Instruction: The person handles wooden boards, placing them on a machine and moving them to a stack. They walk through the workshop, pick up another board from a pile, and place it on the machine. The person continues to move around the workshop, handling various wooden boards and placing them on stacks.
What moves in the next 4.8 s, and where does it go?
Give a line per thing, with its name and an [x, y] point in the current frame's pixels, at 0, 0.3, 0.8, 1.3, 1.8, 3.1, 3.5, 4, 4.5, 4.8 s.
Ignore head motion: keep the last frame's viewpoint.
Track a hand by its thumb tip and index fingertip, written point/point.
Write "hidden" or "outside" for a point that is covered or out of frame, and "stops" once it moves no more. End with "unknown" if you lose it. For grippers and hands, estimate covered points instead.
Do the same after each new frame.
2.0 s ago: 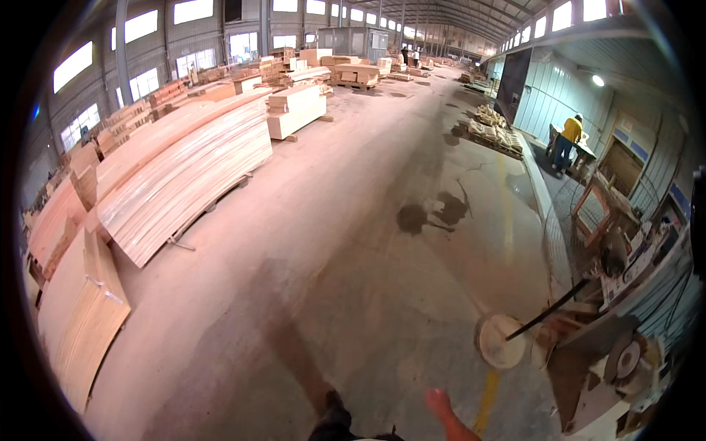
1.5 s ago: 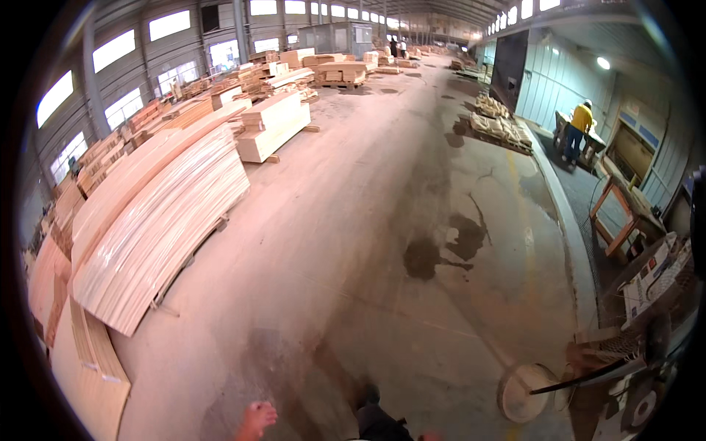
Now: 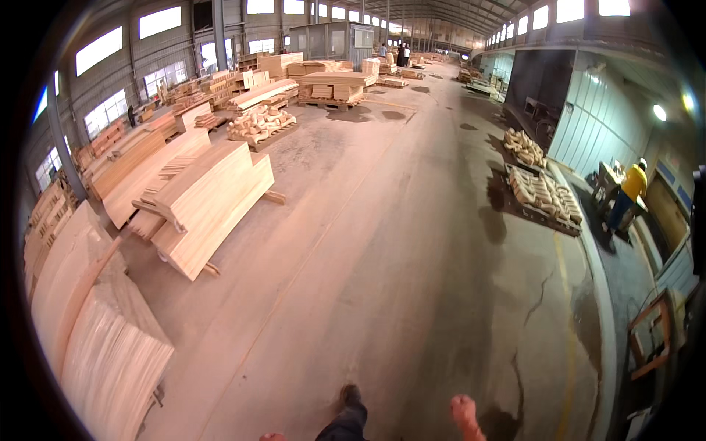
left hand: [280, 433]/[282, 434] [304, 308]/[303, 312] [311, 246]/[311, 253] [336, 161]/[335, 165] [344, 149]/[344, 153] [385, 112]/[385, 113] [396, 95]/[395, 97] [398, 99]/[398, 100] [403, 85]/[403, 87] [400, 86]/[400, 87]
right hand: [454, 399]/[451, 404] [435, 405]/[436, 407] [431, 212]/[429, 218] [419, 219]/[419, 226] [412, 140]/[411, 143] [429, 113]/[429, 115] [427, 124]/[427, 124] [432, 95]/[432, 96] [429, 103]/[429, 104] [428, 90]/[428, 91]

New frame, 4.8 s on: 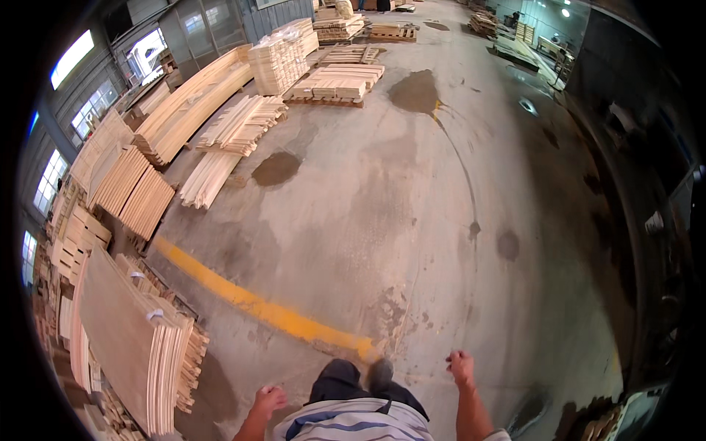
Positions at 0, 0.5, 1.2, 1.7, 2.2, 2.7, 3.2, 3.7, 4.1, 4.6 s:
left hand: [280, 388]/[281, 390] [299, 239]/[299, 243] [324, 134]/[324, 139] [343, 77]/[342, 81] [354, 68]/[352, 72] [363, 65]/[360, 69] [374, 77]/[371, 77] stops
right hand: [454, 353]/[449, 356] [442, 273]/[440, 278] [428, 113]/[427, 117] [419, 109]/[418, 112] [407, 65]/[407, 68] [392, 65]/[391, 67] [382, 74]/[382, 77] [371, 85]/[374, 89] [368, 78]/[370, 80] [366, 72]/[368, 71]

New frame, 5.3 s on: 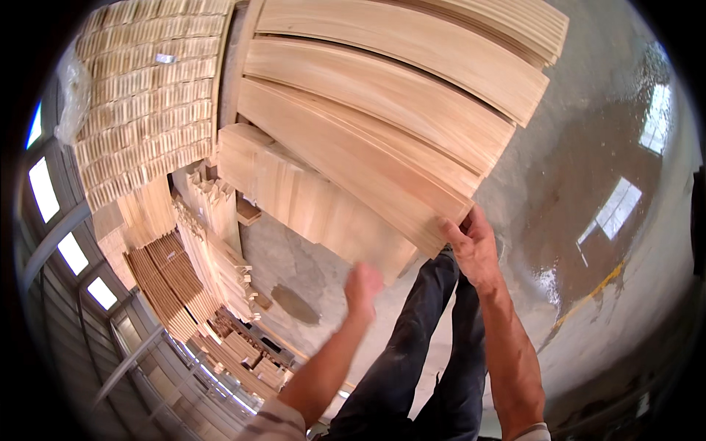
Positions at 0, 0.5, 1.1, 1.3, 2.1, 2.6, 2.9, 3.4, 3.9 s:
long wooden board with one grooved face: [344, 163] [253, 218] hidden hidden hidden hidden hidden hidden hidden
left hand: [362, 263]/[373, 268] [273, 221]/[286, 223] unknown
right hand: [448, 218]/[452, 200] [420, 397]/[416, 401] unknown

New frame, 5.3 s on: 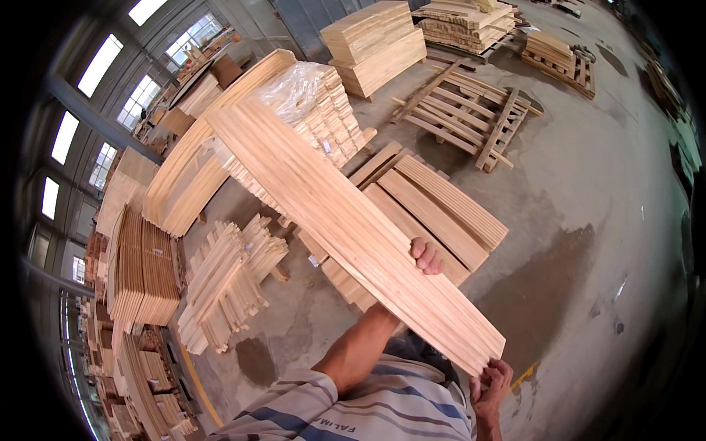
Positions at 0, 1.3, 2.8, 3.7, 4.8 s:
long wooden board with one grooved face: [355, 234] [354, 265] [422, 292] [414, 257] [411, 268]
left hand: [411, 240]/[417, 255] [401, 212]/[408, 252] [418, 291]/[420, 296] [413, 291]/[411, 297] [405, 366]/[400, 357]
right hand: [472, 377]/[490, 371] [447, 360]/[459, 335] [498, 364]/[505, 362] [465, 292]/[465, 298] [461, 318]/[465, 318]

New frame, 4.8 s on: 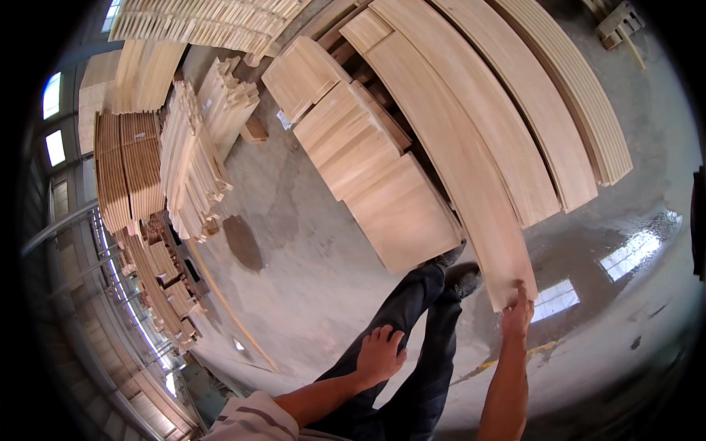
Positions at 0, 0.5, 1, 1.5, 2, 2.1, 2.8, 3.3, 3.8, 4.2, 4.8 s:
long wooden board with one grooved face: [463, 165] [453, 134] [442, 130] [450, 135] [443, 126] stops
left hand: [403, 349]/[400, 334] [404, 350]/[402, 334] [405, 350]/[402, 334] [401, 347]/[401, 330] [397, 345]/[397, 328] [396, 345]/[396, 328] [393, 341]/[395, 325] [391, 340]/[392, 321] [385, 364]/[378, 346] [380, 409]/[380, 393] [287, 384]/[291, 376]
right hand: [516, 288]/[522, 283] [514, 247]/[509, 247] [505, 230]/[499, 234] [499, 239]/[498, 235] [451, 329]/[460, 322] [445, 337]/[455, 330] [438, 340]/[447, 335] [447, 361]/[454, 357] [458, 408]/[453, 403] [489, 412]/[485, 406] [443, 428]/[437, 425]

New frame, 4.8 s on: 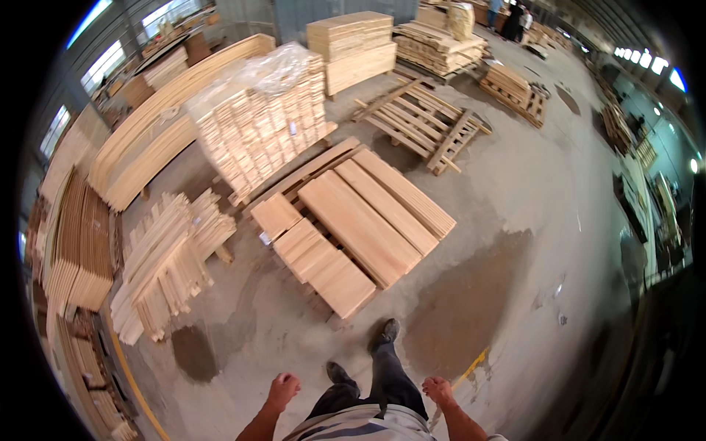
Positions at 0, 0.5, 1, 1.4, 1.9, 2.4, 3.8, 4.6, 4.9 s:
left hand: [297, 378]/[297, 378] outside outside outside outside outside unknown
right hand: [428, 380]/[424, 386] [387, 351]/[390, 354] [336, 366]/[340, 367] [304, 401]/[310, 399] [286, 415]/[291, 413] outside unknown

